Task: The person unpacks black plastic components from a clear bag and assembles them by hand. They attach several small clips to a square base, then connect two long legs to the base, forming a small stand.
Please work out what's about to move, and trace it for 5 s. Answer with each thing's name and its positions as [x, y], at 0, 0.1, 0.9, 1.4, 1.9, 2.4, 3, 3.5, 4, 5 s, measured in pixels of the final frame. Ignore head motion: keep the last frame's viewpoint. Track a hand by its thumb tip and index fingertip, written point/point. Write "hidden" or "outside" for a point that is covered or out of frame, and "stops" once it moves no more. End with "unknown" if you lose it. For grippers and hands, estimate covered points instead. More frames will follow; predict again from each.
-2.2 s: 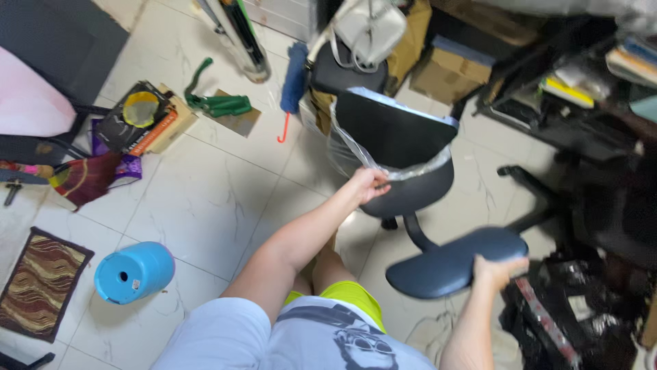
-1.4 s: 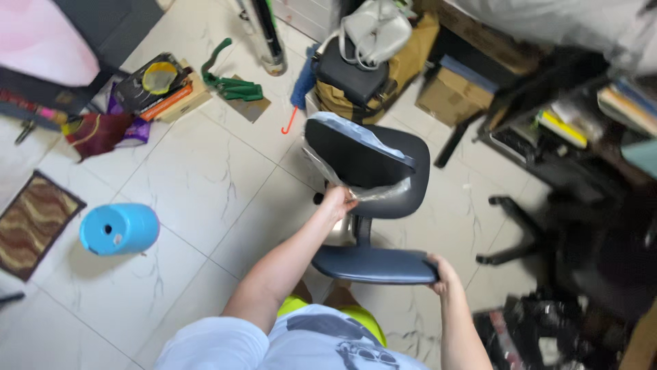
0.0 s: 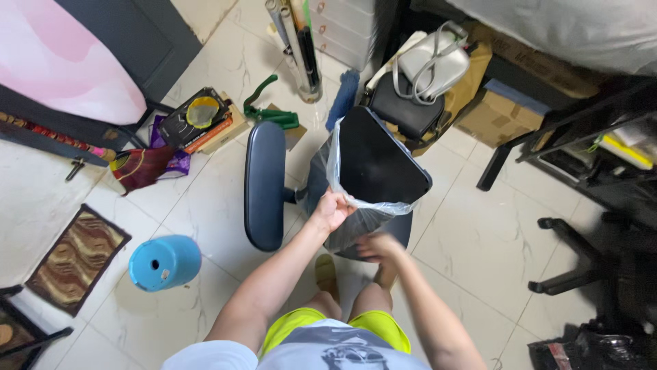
clear plastic bag of parts: [354, 200] [355, 201] [375, 167] [374, 168] [379, 186] [377, 173] [379, 183] [383, 185] [384, 188] [380, 210]
black square plastic base: [378, 159] [378, 160] [438, 108] [487, 33] [430, 57] [337, 55] [345, 87] [339, 95] [336, 95] [369, 113]
left hand: [345, 201]/[341, 183] [346, 200]/[342, 182] [383, 169]/[377, 154] [378, 173]/[370, 163] [361, 147]/[361, 143] [305, 142]/[295, 129] [321, 161]/[319, 153] [319, 170]/[317, 161] [317, 167]/[315, 158] [332, 173]/[328, 163]
right hand: [364, 238]/[360, 238] [408, 223]/[405, 220] [442, 136]/[445, 123] [523, 65]/[524, 53] [457, 109]/[453, 104] [384, 177]/[380, 174] [368, 188]/[362, 176] [355, 170]/[352, 159] [361, 193]/[357, 186] [474, 120]/[477, 117]

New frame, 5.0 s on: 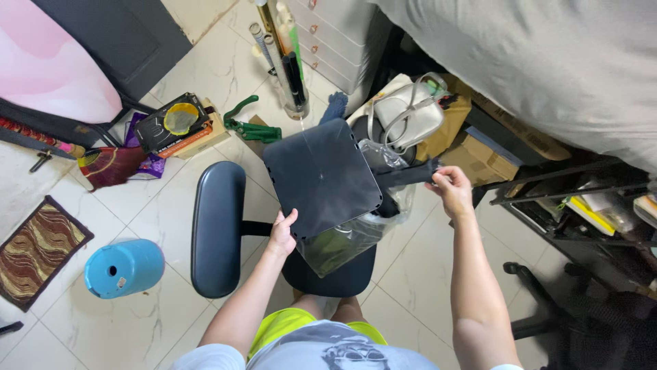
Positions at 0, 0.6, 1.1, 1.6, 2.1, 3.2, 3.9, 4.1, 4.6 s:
black square plastic base: [321, 177] [359, 195] [329, 192] stops
bundle of black plastic legs: [402, 177] [407, 168] [407, 186] [395, 186] [376, 183] [355, 204] [347, 208] [346, 212] [346, 219]
strip of clear tape: hidden [408, 169] hidden hidden hidden [354, 201] [350, 213] [350, 214] [349, 223]
left hand: [294, 210]/[293, 197] [346, 214]/[337, 211] [336, 208]/[320, 203] [381, 219]/[376, 186] [375, 221]/[354, 190] [346, 218]/[360, 207] [328, 210]/[355, 216] [326, 214]/[350, 225] [324, 224]/[347, 230]
right hand: [437, 175]/[440, 173] [452, 177]/[457, 175] [454, 182]/[458, 177] [435, 173]/[443, 163] [374, 219]/[391, 195] [380, 200]/[386, 186] [356, 228]/[361, 204] [354, 228]/[360, 212] [351, 234]/[363, 228]

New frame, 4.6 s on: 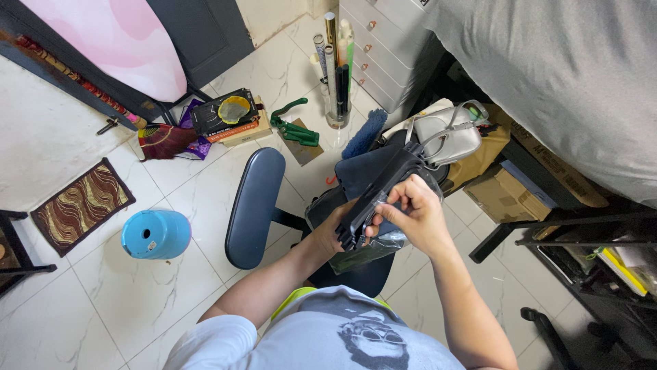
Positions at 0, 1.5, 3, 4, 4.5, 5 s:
bundle of black plastic legs: [378, 195] [395, 187] [400, 203] [425, 187] [417, 190] [413, 190]
strip of clear tape: [380, 199] [386, 186] [397, 200] [426, 187] [417, 191] [414, 194]
left hand: [357, 199]/[376, 208] [377, 194]/[389, 185] [387, 202]/[383, 201] [380, 188]/[372, 167] [389, 182]/[389, 173] [396, 193]/[395, 183]
right hand: [381, 206]/[393, 202] [403, 205]/[409, 174] [408, 202]/[405, 181] [436, 199]/[399, 169] [437, 189]/[399, 180] [429, 191]/[398, 194]

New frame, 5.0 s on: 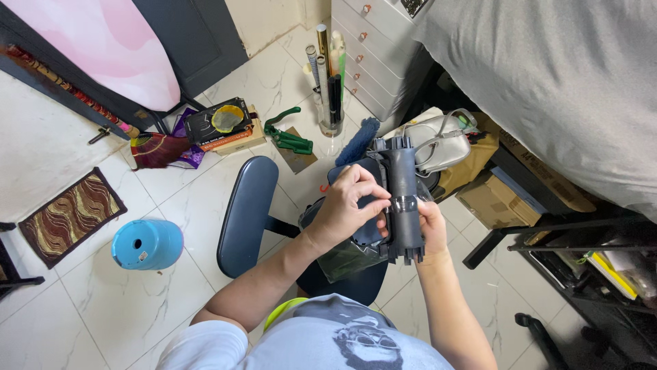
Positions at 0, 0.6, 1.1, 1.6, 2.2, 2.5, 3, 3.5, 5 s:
bundle of black plastic legs: [402, 200] [396, 201] [394, 197] [386, 197] [371, 201] [372, 212] [385, 201] [386, 198] [404, 174]
strip of clear tape: [403, 203] [395, 202] [394, 199] [386, 198] [384, 201] [383, 202] [381, 204] [386, 194] [407, 173]
left hand: [385, 204]/[384, 194] [380, 206]/[374, 200] [376, 203]/[372, 183] [372, 200]/[371, 194] [363, 205]/[367, 204] [369, 211]/[370, 212] [374, 199]/[374, 195] [381, 199]/[378, 197] [398, 178]/[400, 167]
right hand: [419, 201]/[389, 204] [413, 202]/[390, 198] [411, 199]/[394, 171] [405, 204]/[408, 164] [376, 209]/[373, 197] [381, 207]/[381, 199] [392, 193]/[398, 164] [392, 177]/[399, 153] [410, 147]/[423, 139]

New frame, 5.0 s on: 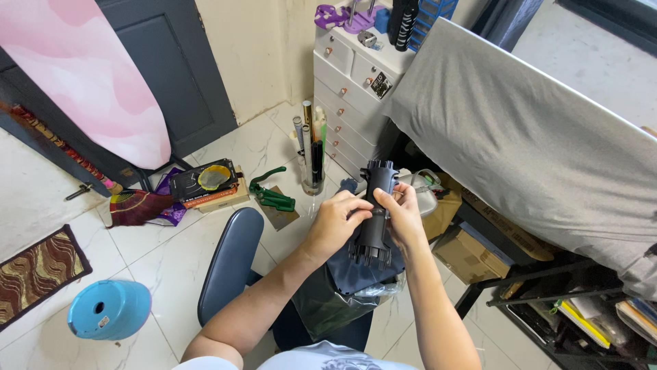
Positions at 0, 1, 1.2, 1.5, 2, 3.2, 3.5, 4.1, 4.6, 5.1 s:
bundle of black plastic legs: [376, 213] [370, 217] [371, 215] [369, 216] [381, 210] [369, 226] [367, 225] [374, 223] stops
left hand: [370, 215]/[371, 205] [366, 212]/[368, 192] [369, 216]/[370, 196] [364, 211]/[364, 207] [367, 230]/[366, 231] [364, 225]/[362, 224] [362, 225]/[361, 222] [370, 226]/[373, 219] [363, 221]/[362, 220] [361, 226]/[361, 221]
right hand: [380, 190]/[391, 186] [373, 191]/[390, 191] [375, 189]/[391, 190] [371, 191]/[389, 191] [373, 190]/[391, 190] [364, 197]/[365, 197] [363, 197]/[364, 198] [373, 190]/[382, 186] [374, 195]/[379, 183] [375, 195]/[389, 176]

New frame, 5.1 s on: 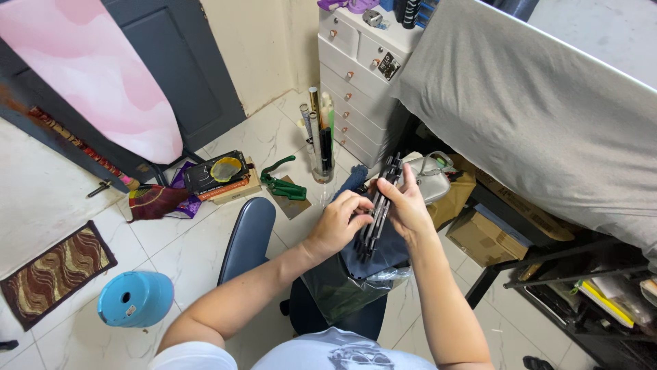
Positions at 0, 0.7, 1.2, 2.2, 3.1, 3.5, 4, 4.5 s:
bundle of black plastic legs: [379, 208] [375, 206] [372, 204] [373, 198] [384, 207] [395, 219] [371, 250] [399, 238]
strip of clear tape: hidden hidden hidden [356, 198] [368, 204] [373, 209] [379, 214] [402, 211]
left hand: [368, 215]/[368, 209] [363, 210]/[364, 208] [364, 211]/[365, 200] [348, 187]/[350, 190] [372, 206]/[366, 195] [360, 195]/[357, 192] [378, 209]/[377, 206] [388, 197]/[387, 193]
right hand: [382, 183]/[396, 163] [376, 202]/[404, 164] [373, 196]/[393, 167] [378, 187]/[381, 165] [389, 219]/[374, 201] [412, 230]/[368, 198] [387, 278]/[350, 253] [390, 241]/[384, 243]

